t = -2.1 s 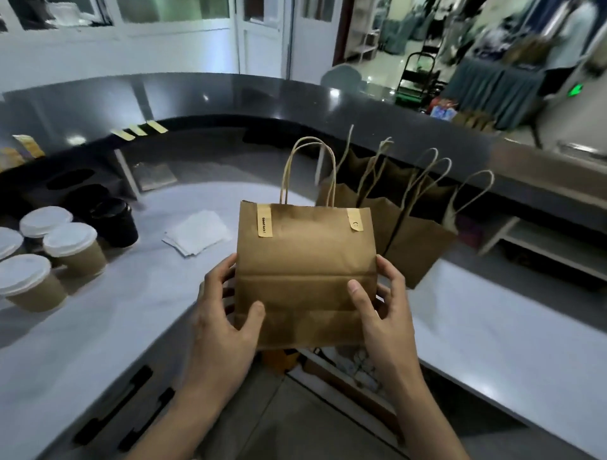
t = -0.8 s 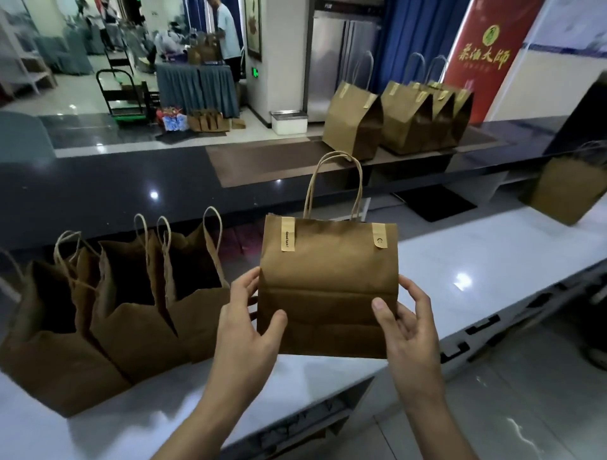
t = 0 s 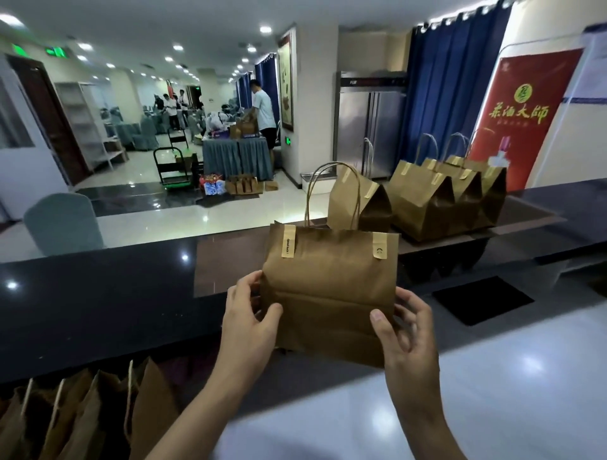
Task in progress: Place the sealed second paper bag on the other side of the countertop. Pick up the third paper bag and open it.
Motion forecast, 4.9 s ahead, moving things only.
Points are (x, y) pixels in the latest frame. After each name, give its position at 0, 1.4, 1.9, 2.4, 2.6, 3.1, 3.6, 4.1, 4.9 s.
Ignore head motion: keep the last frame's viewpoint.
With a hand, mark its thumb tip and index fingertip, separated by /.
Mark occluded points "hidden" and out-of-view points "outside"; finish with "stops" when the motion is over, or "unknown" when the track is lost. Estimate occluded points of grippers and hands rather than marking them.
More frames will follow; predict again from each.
sealed brown paper bag: (329, 292) (325, 238) (319, 227) (319, 224) (313, 231) stops
open brown paper bag: (142, 415) (142, 415) (142, 415) (142, 415) (142, 415) (142, 415) (142, 415) (142, 415) outside
left hand: (277, 302)/(269, 270) (323, 247)/(322, 224) (316, 244)/(317, 226) (301, 249)/(302, 229) (291, 252)/(292, 230) (229, 281)/(226, 253) (154, 340)/(150, 304) outside/(91, 444) outside
right hand: (378, 317)/(394, 289) (328, 254)/(347, 232) (323, 234)/(337, 220) (323, 231)/(335, 216) (316, 234)/(327, 218) (252, 259)/(262, 238) (180, 300)/(184, 279) (147, 351)/(132, 356) (157, 389)/(174, 395)

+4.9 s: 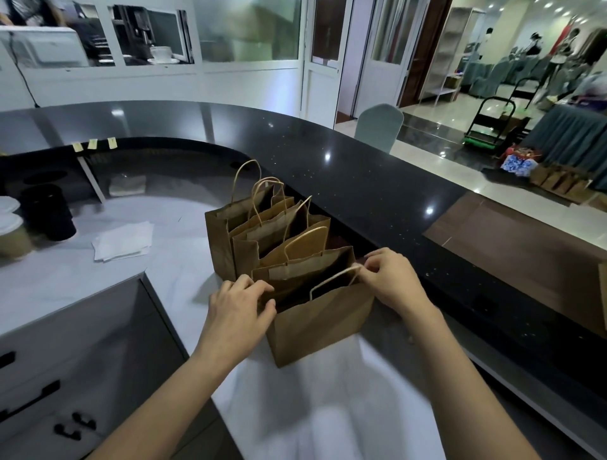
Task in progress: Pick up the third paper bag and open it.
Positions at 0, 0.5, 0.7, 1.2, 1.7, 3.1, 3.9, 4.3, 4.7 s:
open brown paper bag: (315, 305) (313, 319) (308, 321) (276, 330) (215, 331) outside outside outside outside
left hand: (273, 295)/(274, 285) (262, 306)/(276, 279) (269, 321)/(281, 281) (222, 341)/(238, 289) (134, 351)/(148, 292) outside outside outside outside
right hand: (352, 266)/(357, 281) (359, 298)/(350, 269) (359, 317)/(350, 272) (325, 340)/(310, 281) (253, 329)/(240, 274) outside outside outside outside

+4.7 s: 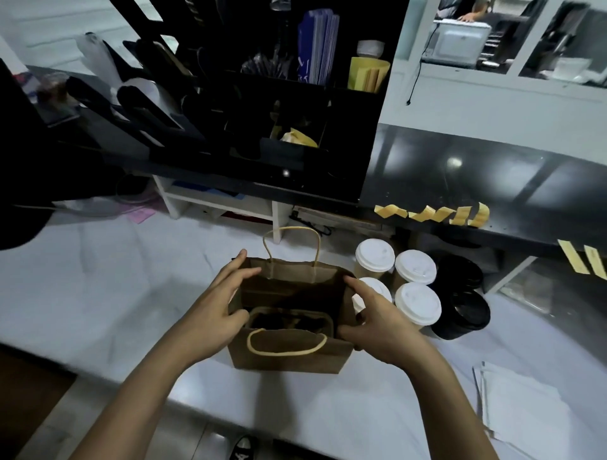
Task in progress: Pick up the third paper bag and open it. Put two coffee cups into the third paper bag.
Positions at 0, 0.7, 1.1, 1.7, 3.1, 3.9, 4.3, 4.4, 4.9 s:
open brown paper bag: (291, 316) (274, 273) (270, 272) (275, 266) (271, 261) (271, 261) (263, 271) stops
brown coffee cup with white lid: (372, 294) (372, 294) (372, 294) (372, 294) (367, 275) (327, 210) (273, 242) (271, 248) (257, 263)
left hand: (247, 309)/(267, 266) (242, 264)/(259, 234) (235, 257)/(252, 236) (246, 260)/(256, 230) (250, 274)/(258, 223) (252, 275)/(252, 209) stops
right hand: (343, 332)/(344, 274) (318, 287)/(334, 245) (314, 270)/(331, 237) (322, 252)/(328, 225) (346, 277)/(374, 244) (310, 222)/(334, 177) (264, 257)/(273, 213) (261, 264)/(269, 220) (253, 278)/(253, 240)

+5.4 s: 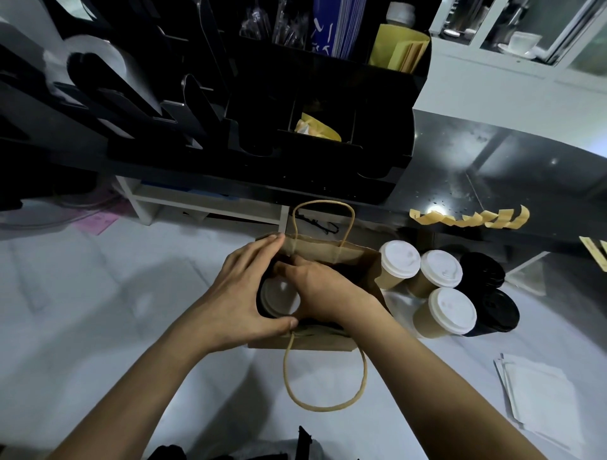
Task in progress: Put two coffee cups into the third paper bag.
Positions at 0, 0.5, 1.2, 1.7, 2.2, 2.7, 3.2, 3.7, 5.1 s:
open brown paper bag: (313, 304) (312, 302) (322, 299) (324, 294) (325, 292) (324, 293) (322, 293) (321, 295) (318, 297)
brown coffee cup with white lid: (396, 264) (396, 264) (396, 264) (396, 264) (398, 261) (392, 264) (412, 255) (435, 227) (339, 293)
right hand: (285, 315)/(271, 265) (286, 316)/(272, 269) (361, 268)/(354, 251) (408, 257)/(401, 257) (395, 262)/(406, 242) (377, 275)/(401, 243) (392, 266)/(425, 230) (424, 242)/(459, 193) (337, 310)/(339, 262)

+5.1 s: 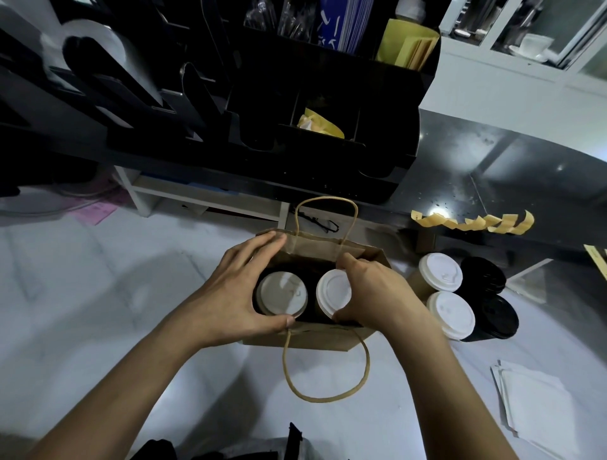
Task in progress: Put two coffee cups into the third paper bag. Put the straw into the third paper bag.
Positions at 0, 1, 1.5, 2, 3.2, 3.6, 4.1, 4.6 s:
open brown paper bag: (313, 296) (314, 296) (310, 300) (319, 249) stops
left hand: (295, 322)/(287, 232) (295, 319)/(288, 231) (285, 283)/(288, 233) (288, 256)/(297, 223) (328, 122)/(339, 81) (316, 119)/(325, 82) (311, 119)/(318, 84) (309, 118)/(313, 79)
right hand: (333, 310)/(337, 261) (336, 310)/(330, 277) (341, 269)/(337, 249) (369, 232)/(363, 225) (381, 116)/(376, 109) (365, 116)/(360, 110) (350, 113)/(346, 108) (346, 109)/(342, 104)

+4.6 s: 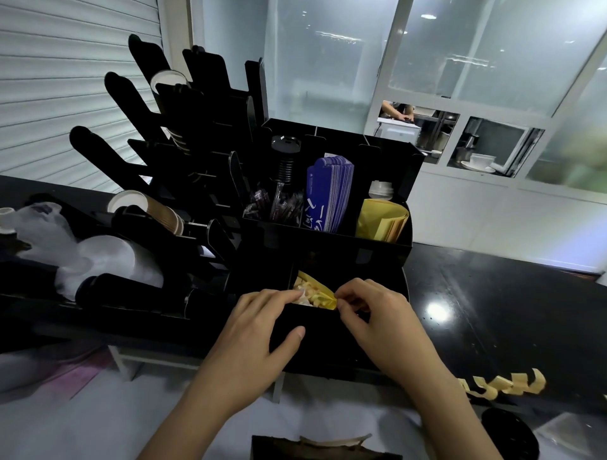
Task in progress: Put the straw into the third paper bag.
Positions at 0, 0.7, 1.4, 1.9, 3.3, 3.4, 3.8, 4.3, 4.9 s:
plastic-wrapped black straws: hidden hidden (289, 210) (300, 200) (306, 236) (306, 235) (298, 237) (272, 249) (266, 249)
left hand: (305, 325)/(306, 284) (288, 278)/(284, 238) (280, 278)/(276, 241) (282, 280)/(278, 244) (287, 276)/(296, 278) (285, 275)/(294, 282) (280, 276)/(284, 290) (257, 283)/(266, 297) (250, 290)/(259, 305)
right hand: (339, 300)/(334, 296) (294, 215)/(280, 202) (295, 199)/(294, 199) (313, 178)/(303, 175) (342, 184)/(331, 177) (340, 184)/(330, 176) (321, 204)/(323, 199) (363, 126)/(358, 123) (305, 187)/(301, 179)

